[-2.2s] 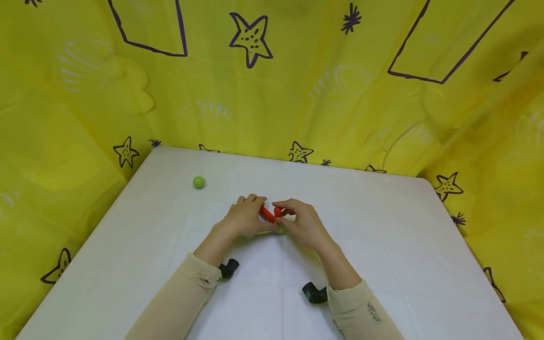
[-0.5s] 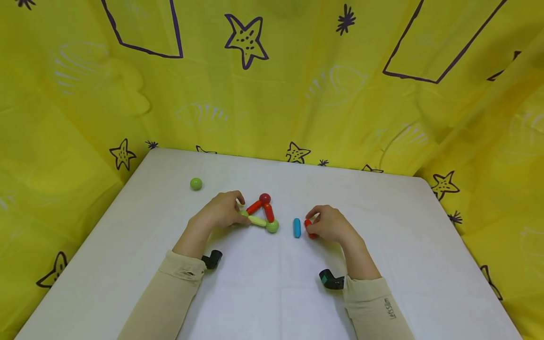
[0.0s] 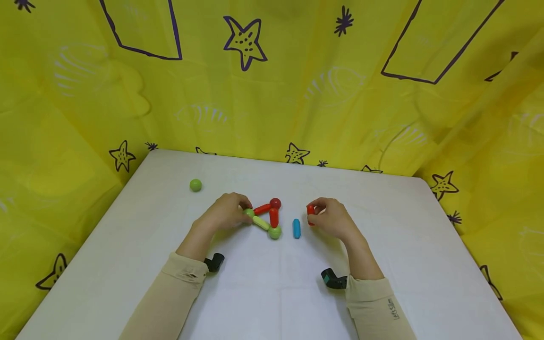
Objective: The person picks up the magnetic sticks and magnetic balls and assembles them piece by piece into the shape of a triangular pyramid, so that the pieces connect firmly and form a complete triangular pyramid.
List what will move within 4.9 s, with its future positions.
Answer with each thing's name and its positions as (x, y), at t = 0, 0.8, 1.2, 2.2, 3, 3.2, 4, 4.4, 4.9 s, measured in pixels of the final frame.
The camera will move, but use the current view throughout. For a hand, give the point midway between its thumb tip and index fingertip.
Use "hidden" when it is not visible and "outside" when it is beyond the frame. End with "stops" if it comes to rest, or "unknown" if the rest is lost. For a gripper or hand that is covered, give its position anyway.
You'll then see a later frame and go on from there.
triangular frame of magnetic sticks and balls: (265, 217) (271, 225) (271, 225) (271, 223) (271, 221) (271, 219) (269, 219) (270, 219) (276, 224)
red magnetic stick: (274, 218) (279, 227) (280, 227) (277, 226) (270, 222) (267, 220) (261, 215) (261, 215) (267, 219)
red magnetic stick: (311, 213) (290, 206) (288, 209) (287, 211) (284, 211) (283, 211) (279, 214) (279, 214) (285, 220)
blue magnetic stick: (297, 229) (297, 229) (297, 229) (297, 229) (296, 227) (299, 224) (308, 207) (306, 201) (295, 202)
left hand: (255, 216) (263, 219) (264, 218) (259, 213) (267, 222) (265, 222) (264, 218) (266, 219) (273, 224)
right hand: (312, 213) (292, 205) (288, 209) (289, 215) (295, 221) (302, 222) (308, 204) (307, 201) (298, 204)

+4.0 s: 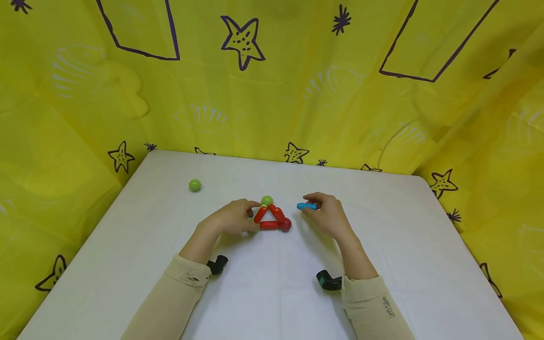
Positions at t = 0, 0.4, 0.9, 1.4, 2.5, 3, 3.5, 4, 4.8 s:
triangular frame of magnetic sticks and balls: (269, 218) (270, 218) (276, 223) (279, 226) (279, 226) (275, 218) stops
red magnetic stick: (260, 214) (261, 215) (266, 219) (271, 222) (272, 221) (267, 214) stops
red magnetic stick: (278, 213) (278, 214) (284, 220) (289, 223) (289, 223) (284, 215) stops
blue magnetic stick: (307, 206) (305, 200) (294, 202) (288, 206) (284, 209) (277, 200) stops
left hand: (263, 218) (265, 219) (272, 223) (276, 226) (275, 225) (270, 219) (268, 212) (227, 177) (206, 186)
right hand: (307, 203) (306, 201) (297, 203) (292, 208) (291, 206) (296, 212) (290, 220) stops

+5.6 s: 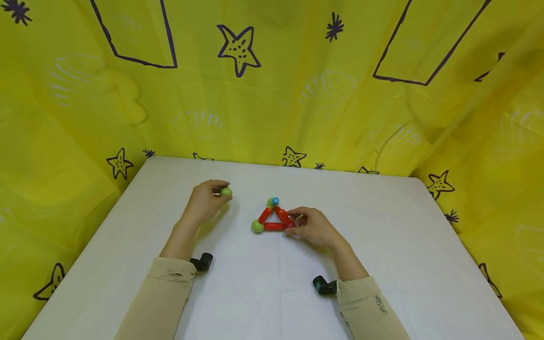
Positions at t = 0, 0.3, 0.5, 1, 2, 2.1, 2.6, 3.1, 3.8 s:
green magnetic ball: (226, 193) (248, 196) (258, 198) (272, 205) stops
left hand: (233, 191) (257, 196) (267, 199) (280, 207) stops
right hand: (289, 225) (289, 225) (288, 225) (288, 225) (284, 220) (285, 220) (285, 219) stops

